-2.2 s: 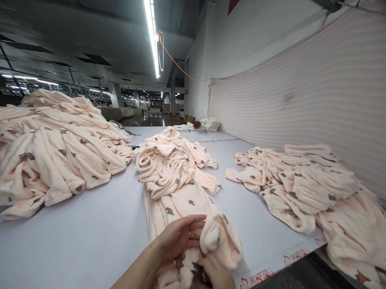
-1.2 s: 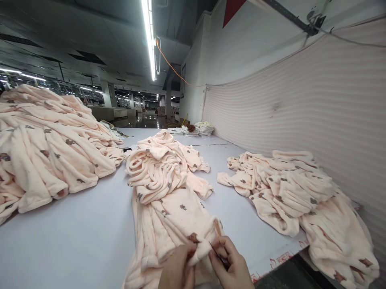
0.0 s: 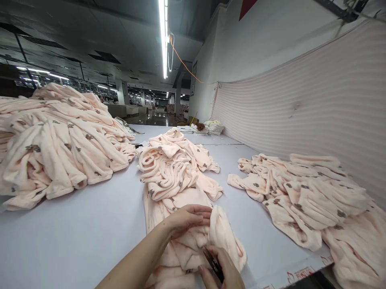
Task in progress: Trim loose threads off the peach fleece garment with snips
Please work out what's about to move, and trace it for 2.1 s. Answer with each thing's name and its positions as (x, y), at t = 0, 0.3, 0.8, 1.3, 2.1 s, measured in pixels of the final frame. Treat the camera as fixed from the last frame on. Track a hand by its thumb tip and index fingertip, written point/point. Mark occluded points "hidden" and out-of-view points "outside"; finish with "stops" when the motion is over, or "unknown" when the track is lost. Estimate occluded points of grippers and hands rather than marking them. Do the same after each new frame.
black thread snips: (213, 263) (214, 239) (224, 227) (204, 231) (220, 210)
peach fleece garment: (202, 237) (196, 227) (201, 216) (197, 214) (205, 211)
left hand: (207, 221)/(214, 210) (176, 222)/(178, 218) (208, 234)/(206, 239) (195, 225)/(195, 236) (206, 216)/(207, 213)
right hand: (204, 261)/(205, 247) (210, 238)/(207, 224) (215, 222)/(216, 230) (208, 236)/(201, 225) (222, 210)/(216, 209)

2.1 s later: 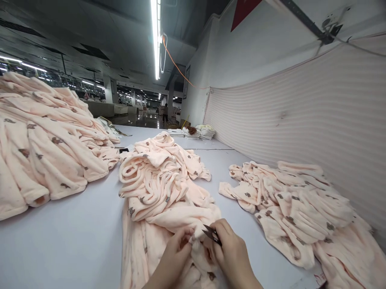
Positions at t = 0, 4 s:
black thread snips: (212, 234) (194, 233)
peach fleece garment: (194, 237) (187, 230)
left hand: (196, 244)/(197, 240) (171, 252)/(172, 267)
right hand: (215, 234)/(208, 234) (194, 235)/(188, 233)

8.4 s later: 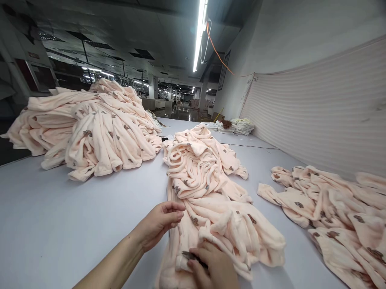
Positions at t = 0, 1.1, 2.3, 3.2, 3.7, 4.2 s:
black thread snips: (194, 258) (214, 236) (200, 262) (217, 248) (223, 248) (226, 245)
peach fleece garment: (220, 237) (221, 225) (219, 234) (215, 231) (218, 233) (223, 234)
left hand: (186, 214)/(185, 210) (203, 237)/(209, 230) (170, 233)/(172, 236) (194, 259)/(201, 255) (199, 244)/(203, 249) (210, 238)/(218, 233)
right hand: (192, 262)/(188, 256) (213, 238)/(208, 233) (193, 268)/(191, 244) (208, 242)/(203, 242) (218, 249)/(213, 244) (221, 244)/(216, 237)

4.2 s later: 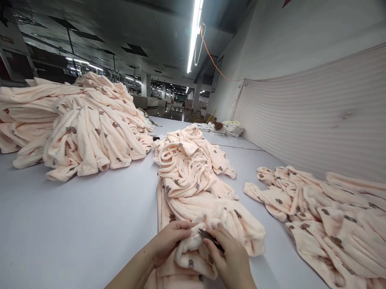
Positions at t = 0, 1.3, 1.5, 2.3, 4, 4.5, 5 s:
black thread snips: (210, 239) (218, 243) (182, 266) (209, 231) (217, 225) (207, 230) (200, 235)
peach fleece garment: (208, 229) (215, 228) (215, 230) (213, 219) stops
left hand: (196, 233)/(204, 228) (204, 225)/(206, 209) (200, 214)/(202, 203) (182, 239)/(184, 238) (186, 222)/(193, 230) (181, 213)/(200, 221) (184, 211)/(204, 223)
right hand: (206, 238)/(202, 232) (208, 243)/(205, 236) (185, 279)/(178, 263) (210, 234)/(204, 229) (207, 223)/(205, 226) (204, 231)/(200, 225) (203, 237)/(199, 226)

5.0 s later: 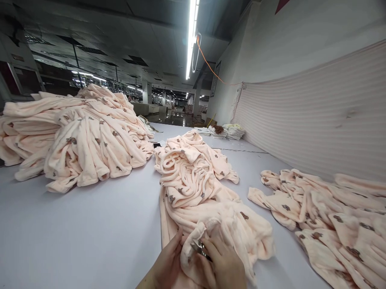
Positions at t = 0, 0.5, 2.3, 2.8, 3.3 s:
black thread snips: (203, 251) (213, 251) outside (215, 280) (215, 279)
peach fleece garment: (214, 234) (217, 239) (217, 256) (212, 251) (214, 253)
left hand: (184, 225)/(205, 238) (183, 225)/(206, 236) outside/(192, 281) (184, 262)/(202, 266) (184, 251)/(211, 274)
right hand: (205, 253)/(200, 241) (209, 252)/(205, 247) outside/(215, 282) (208, 281)/(204, 269) (211, 281)/(206, 273)

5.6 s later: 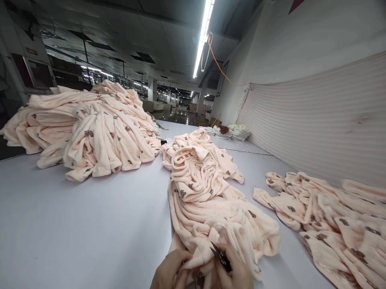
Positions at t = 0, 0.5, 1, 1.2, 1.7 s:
black thread snips: (221, 258) (214, 256) (203, 233) (207, 246) (209, 239)
peach fleece garment: (217, 237) (217, 235) (217, 230) stops
right hand: (218, 256)/(212, 248) (215, 257)/(208, 247) (207, 236)/(204, 233) (200, 247)/(200, 237) (205, 243)/(201, 236)

